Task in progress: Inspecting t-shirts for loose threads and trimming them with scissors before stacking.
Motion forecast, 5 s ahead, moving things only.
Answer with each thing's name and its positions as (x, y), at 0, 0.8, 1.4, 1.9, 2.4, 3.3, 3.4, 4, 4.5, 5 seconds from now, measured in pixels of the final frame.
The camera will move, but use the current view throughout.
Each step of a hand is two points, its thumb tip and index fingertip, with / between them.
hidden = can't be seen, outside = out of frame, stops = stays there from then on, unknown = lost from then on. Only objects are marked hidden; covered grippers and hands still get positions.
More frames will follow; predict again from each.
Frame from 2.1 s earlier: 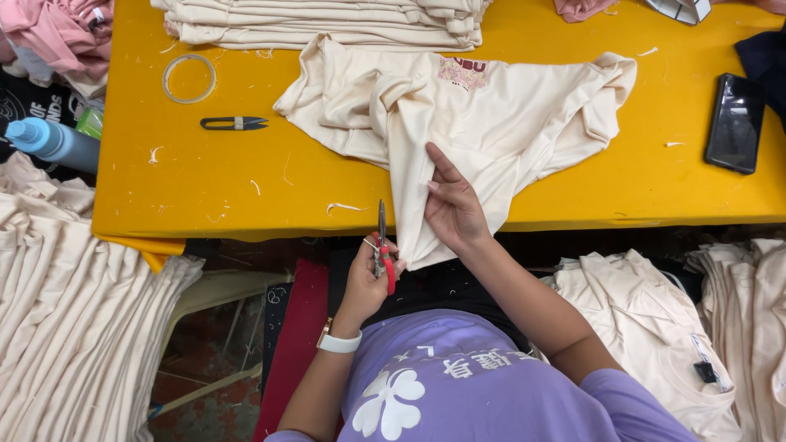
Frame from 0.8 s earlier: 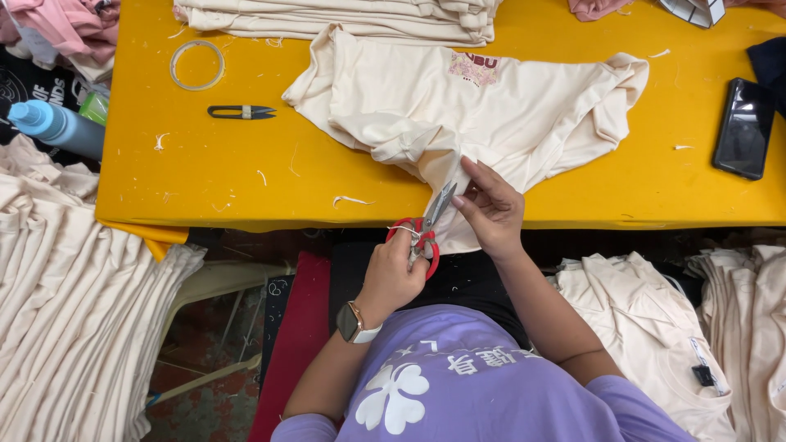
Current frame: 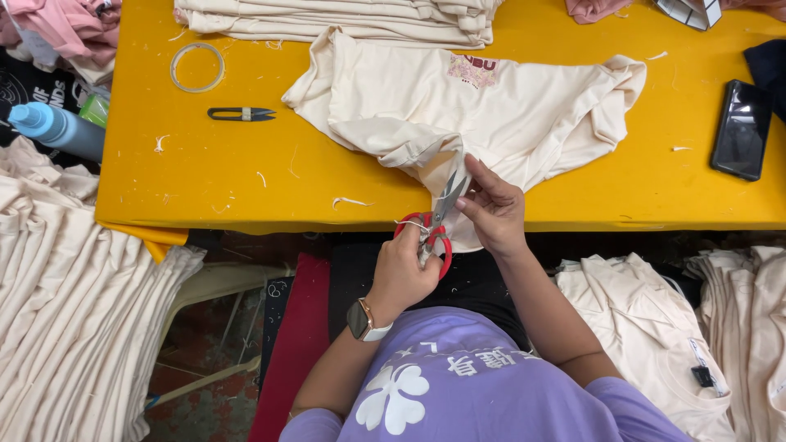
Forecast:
red-handled scissors: (435, 226) (442, 221) (447, 221) (447, 222) (452, 220) (454, 218) (452, 218) (488, 103) (456, 214) (466, 224)
cream t-shirt with red print: (464, 123) (465, 123) (465, 124) (464, 124) (466, 125) (464, 123) (463, 123) (463, 124) (482, 126) (481, 126)
left hand: (434, 256)/(430, 226) (440, 255)/(436, 224) (447, 253)/(444, 227) (441, 255)/(444, 241) (448, 250)/(449, 235) (451, 254)/(454, 235) (448, 251)/(451, 234) (489, 135)/(486, 110) (460, 249)/(459, 209) (452, 253)/(457, 228)
right hand: (456, 203)/(472, 160) (459, 204)/(478, 155) (465, 204)/(486, 154) (468, 203)/(485, 160) (465, 208)/(485, 159) (466, 204)/(485, 153) (472, 199)/(482, 157) (482, 208)/(477, 181) (512, 199)/(534, 151) (506, 203)/(539, 153)

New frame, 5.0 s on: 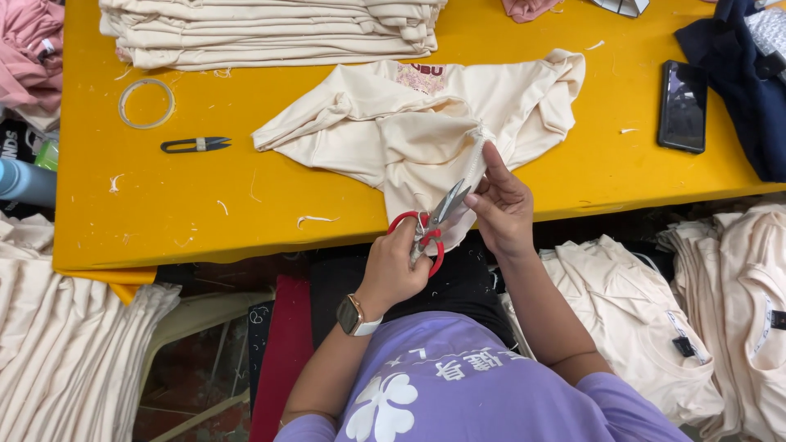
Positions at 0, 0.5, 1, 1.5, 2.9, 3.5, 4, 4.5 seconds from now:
red-handled scissors: (431, 226) (436, 229) (441, 220) (445, 219) (438, 206) (435, 201) (407, 98) (114, 144)
cream t-shirt with red print: (432, 129) (431, 130) (431, 129) (431, 128) (428, 126) (427, 125) (431, 143) (423, 155)
left hand: (422, 256)/(422, 231) (423, 260)/(428, 234) (431, 254)/(435, 228) (439, 253)/(438, 228) (436, 240)/(431, 212) (433, 234)/(442, 201) (403, 116)/(418, 98) (167, 183)/(158, 161)
right hand: (467, 200)/(491, 149) (471, 196)/(494, 153) (461, 203)/(486, 152) (467, 199)/(488, 155) (451, 204)/(475, 155) (452, 202)/(471, 162) (455, 159)/(496, 106) (600, 159)/(593, 144)

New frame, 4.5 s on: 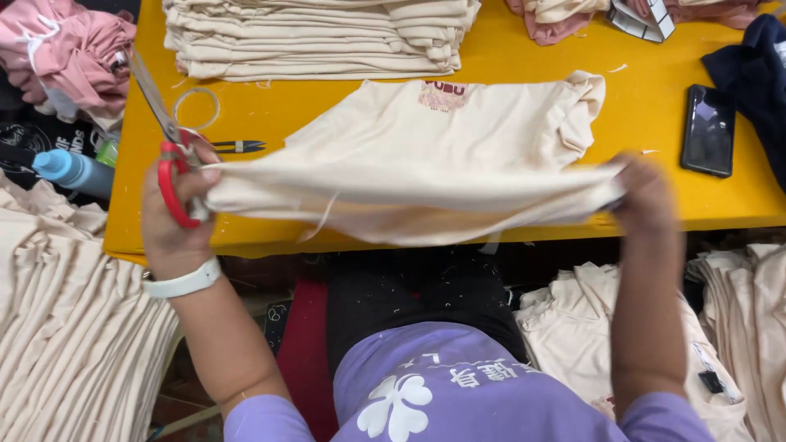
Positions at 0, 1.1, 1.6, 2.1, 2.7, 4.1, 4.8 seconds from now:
red-handled scissors: (174, 141) (391, 205) (392, 180) (404, 229) (365, 210) (426, 241) (433, 239)
cream t-shirt with red print: (442, 166) (450, 124) (465, 128) (461, 129) (458, 130) (456, 130) (450, 130)
left hand: (214, 177)/(208, 158) (413, 204)/(412, 186) (405, 196)/(390, 188) (427, 252)/(416, 218) (397, 207)/(380, 201) (418, 267)/(417, 255) (426, 266)/(427, 254)
right hand: (619, 179)/(613, 165) (438, 117)/(453, 56) (444, 197)/(452, 191) (447, 213)/(457, 177) (440, 221)/(454, 182) (448, 222)/(465, 182) (456, 220)/(473, 184)

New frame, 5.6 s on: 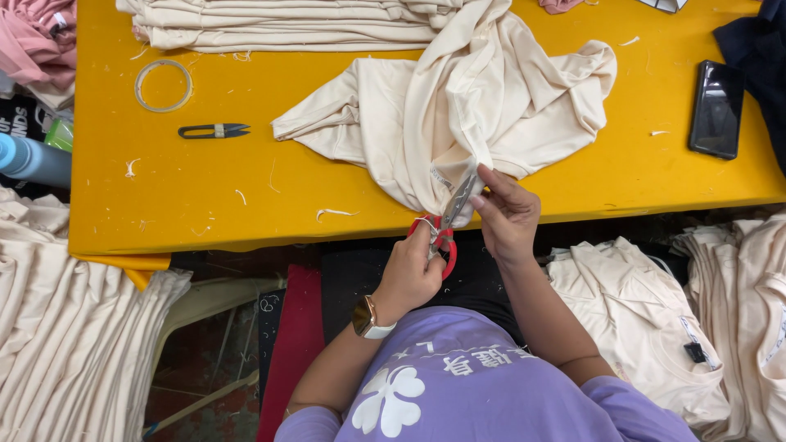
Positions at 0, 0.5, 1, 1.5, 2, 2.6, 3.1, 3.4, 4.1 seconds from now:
red-handled scissors: (443, 227) (446, 226) (450, 225) (449, 225) (447, 225) (448, 223) (459, 221) stops
left hand: (434, 256)/(436, 245) (435, 256)/(438, 245) (444, 256)/(443, 242) (443, 256)/(441, 241) (437, 254)/(440, 245) (436, 253)/(441, 245) (448, 253)/(451, 241) (448, 256)/(447, 243) (454, 254)/(452, 238)
right hand: (472, 200)/(488, 167) (468, 205)/(485, 167) (468, 209)/(487, 168) (471, 203)/(491, 164) (472, 198)/(489, 164) (476, 196)/(492, 163) (480, 202)/(502, 163) (487, 198)/(510, 161) (490, 202)/(514, 163)

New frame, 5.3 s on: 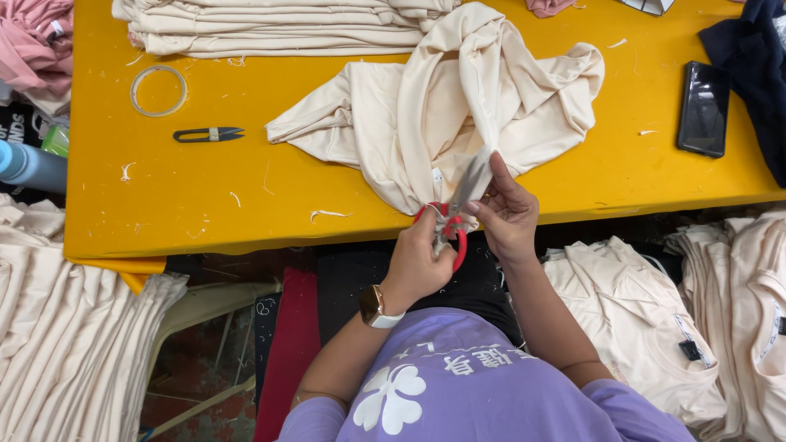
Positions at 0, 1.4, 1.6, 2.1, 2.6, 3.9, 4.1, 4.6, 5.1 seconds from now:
red-handled scissors: (452, 215) (396, 204) (392, 218) (399, 249) (402, 247) (447, 231) (446, 231) (431, 226) (439, 235)
left hand: (447, 248)/(445, 228) (426, 219)/(408, 201) (419, 234)/(403, 218) (418, 267)/(409, 251) (410, 271)/(401, 249) (442, 259)/(442, 231) (438, 259)/(443, 234) (435, 253)/(436, 230) (431, 260)/(433, 240)
right hand: (468, 206)/(497, 157) (440, 226)/(438, 189) (446, 204)/(443, 160) (449, 178)/(456, 143) (451, 200)/(460, 166) (467, 211)/(488, 173) (469, 209)/(489, 175) (472, 204)/(497, 161) (469, 209)/(495, 166)

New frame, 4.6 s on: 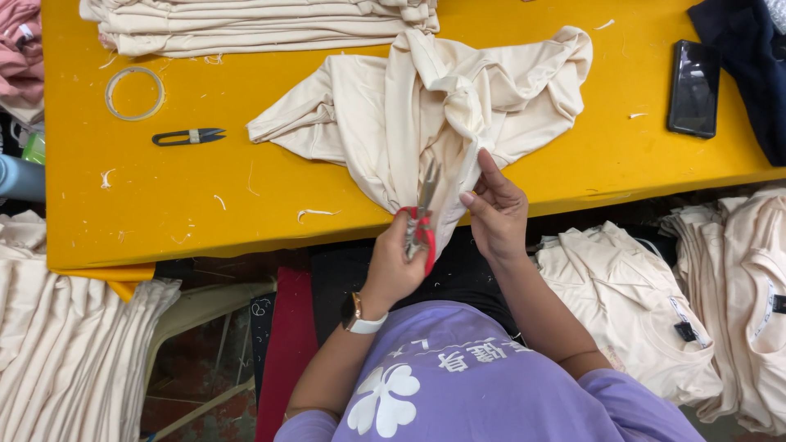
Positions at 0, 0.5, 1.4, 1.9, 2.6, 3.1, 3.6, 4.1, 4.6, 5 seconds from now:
red-handled scissors: (420, 221) (429, 230) (409, 231) (419, 238) (439, 228) (435, 231) (429, 240) (440, 229) stops
left hand: (426, 249)/(426, 226) (423, 255)/(423, 235) (407, 259)/(408, 236) (419, 267)/(416, 242) (433, 259)/(433, 239) (427, 258)/(431, 242) (419, 268)/(422, 256) (431, 259)/(432, 237) (436, 260)/(436, 237) (432, 261)/(437, 246)
right hand: (462, 198)/(485, 152) (458, 202)/(484, 157) (462, 202)/(459, 168) (475, 208)/(483, 167) (458, 203)/(485, 161) (468, 198)/(472, 185) (467, 205)/(477, 170) (464, 207)/(483, 164) (466, 208)/(484, 168) (472, 201)/(486, 172)

